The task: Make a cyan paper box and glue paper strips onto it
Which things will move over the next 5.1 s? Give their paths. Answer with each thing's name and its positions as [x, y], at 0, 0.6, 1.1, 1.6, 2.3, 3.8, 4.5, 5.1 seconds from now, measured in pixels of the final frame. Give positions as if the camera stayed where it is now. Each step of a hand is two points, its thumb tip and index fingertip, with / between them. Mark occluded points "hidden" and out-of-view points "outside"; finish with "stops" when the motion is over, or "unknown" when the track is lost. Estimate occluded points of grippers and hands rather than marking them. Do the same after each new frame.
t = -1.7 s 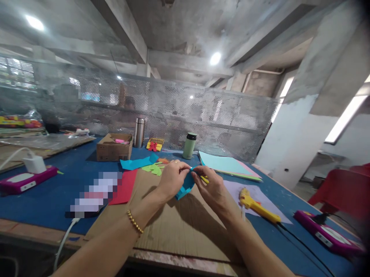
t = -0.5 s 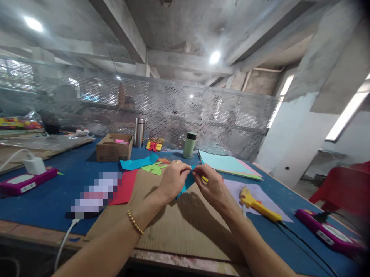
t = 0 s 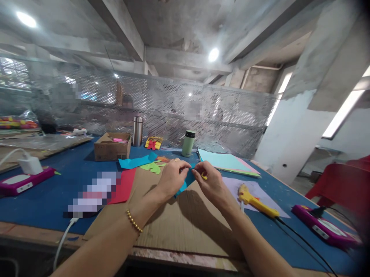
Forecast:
cyan paper box: [187, 181] [188, 180] [189, 189] [189, 192] [188, 190] [189, 188] [196, 191] [196, 191]
yellow hot glue gun: [255, 201] [255, 201] [255, 201] [255, 201] [255, 201] [255, 201] [255, 201] [248, 197]
left hand: [187, 169]/[192, 169] [189, 166]/[190, 168] [192, 169]/[193, 171] [193, 170]/[192, 172] [196, 171]/[192, 171] [194, 170]/[193, 173] [200, 176]/[198, 174] [197, 177]/[195, 178]
right hand: [194, 170]/[196, 173] [203, 163]/[199, 163] [196, 168]/[195, 172] [197, 166]/[196, 174] [197, 170]/[196, 172] [198, 170]/[195, 167] [250, 178]/[243, 179] [251, 202]/[254, 208]

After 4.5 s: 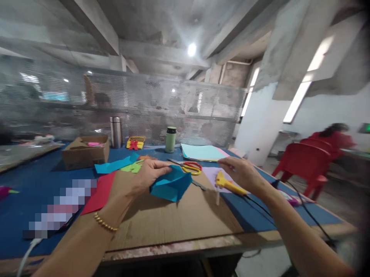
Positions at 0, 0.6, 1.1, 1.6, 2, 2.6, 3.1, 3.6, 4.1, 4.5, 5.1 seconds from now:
yellow hot glue gun: [229, 184] [223, 181] [224, 172] [208, 181] [204, 184] [203, 188] [205, 189] [216, 184] [195, 153] [185, 155] [195, 149]
left hand: [174, 170]/[174, 168] [172, 171]/[171, 172] [173, 173]/[172, 173] [173, 175]/[174, 173] [173, 175]/[174, 173] [174, 174]/[174, 173] [174, 174]/[174, 173] [176, 174]/[175, 175] [174, 167]/[174, 166] [175, 165]/[176, 163] [168, 161]/[168, 160]
right hand: [220, 164]/[215, 167] [225, 185]/[228, 190] [230, 179]/[214, 187] [213, 190]/[200, 191] [209, 195]/[198, 191] [207, 195]/[207, 200] [210, 196]/[205, 197] [222, 197]/[210, 196] [182, 166]/[184, 164] [176, 165]/[175, 166] [181, 158]/[181, 156]

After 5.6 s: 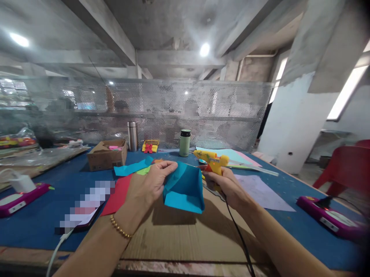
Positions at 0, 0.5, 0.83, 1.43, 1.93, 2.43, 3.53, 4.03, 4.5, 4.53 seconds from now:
cyan paper box: [184, 189] [180, 188] [184, 196] [181, 210] [178, 205] [178, 202] [190, 180] [189, 191] stops
yellow hot glue gun: [213, 160] [215, 166] [212, 169] [203, 173] [213, 168] [252, 192] [256, 200] stops
left hand: [180, 164]/[177, 166] [181, 171]/[181, 171] [187, 177]/[184, 178] [197, 183]/[198, 181] [189, 183]/[191, 183] [187, 176]/[188, 178] [189, 177]/[189, 173] [186, 171]/[192, 170] stops
right hand: [202, 172]/[200, 171] [204, 173]/[206, 178] [200, 178]/[204, 184] [193, 185]/[193, 183] [201, 176]/[200, 173] [255, 200]/[257, 199] [193, 169]/[197, 181] [197, 172]/[195, 170] [196, 172]/[199, 173] [196, 172]/[199, 172]

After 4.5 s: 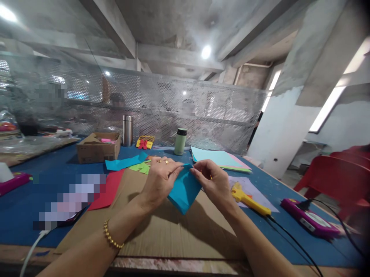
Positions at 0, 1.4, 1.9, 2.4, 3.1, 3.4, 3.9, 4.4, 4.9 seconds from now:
cyan paper box: [185, 189] [185, 192] [185, 194] [185, 195] [184, 194] [185, 194] [186, 194] [186, 196] [185, 198]
left hand: [183, 166]/[186, 167] [184, 170]/[188, 168] [183, 169]/[188, 169] [181, 170]/[183, 172] [182, 170]/[184, 170] [181, 170]/[182, 172] [184, 171]/[187, 171] [185, 173]/[187, 174] [187, 175]/[191, 175]
right hand: [192, 169]/[195, 170] [189, 172]/[189, 172] [188, 172]/[188, 171] [188, 173]/[188, 171] [188, 172]/[186, 172] [190, 172]/[188, 174] [190, 168]/[190, 175] [190, 173]/[193, 177] [190, 176]/[191, 180]

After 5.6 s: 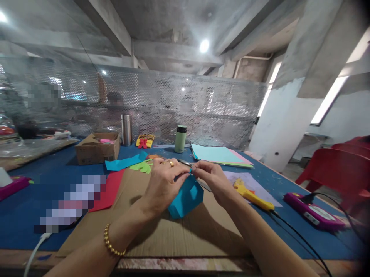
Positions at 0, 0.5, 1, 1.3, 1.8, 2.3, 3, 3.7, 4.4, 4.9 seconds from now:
cyan paper box: [187, 196] [184, 191] [182, 196] [182, 204] [184, 189] [180, 183] [177, 182] [178, 183] stops
yellow hot glue gun: [251, 195] [251, 195] [251, 195] [251, 195] [244, 191] [242, 187] [219, 166] [216, 171] [213, 175] [213, 176]
left hand: [189, 172]/[192, 173] [184, 166]/[188, 168] [185, 168]/[187, 170] [189, 175]/[188, 172] [188, 169]/[184, 169] [182, 165]/[183, 165] [178, 164]/[181, 163] [181, 166]/[184, 165] stops
right hand: [192, 169]/[194, 175] [189, 170]/[187, 171] [190, 168]/[189, 174] [191, 173]/[189, 178] [243, 186]/[239, 182] [242, 190]/[245, 193] [224, 174]/[213, 181] [221, 178]/[210, 185] [215, 184]/[210, 188] [215, 184]/[209, 187]

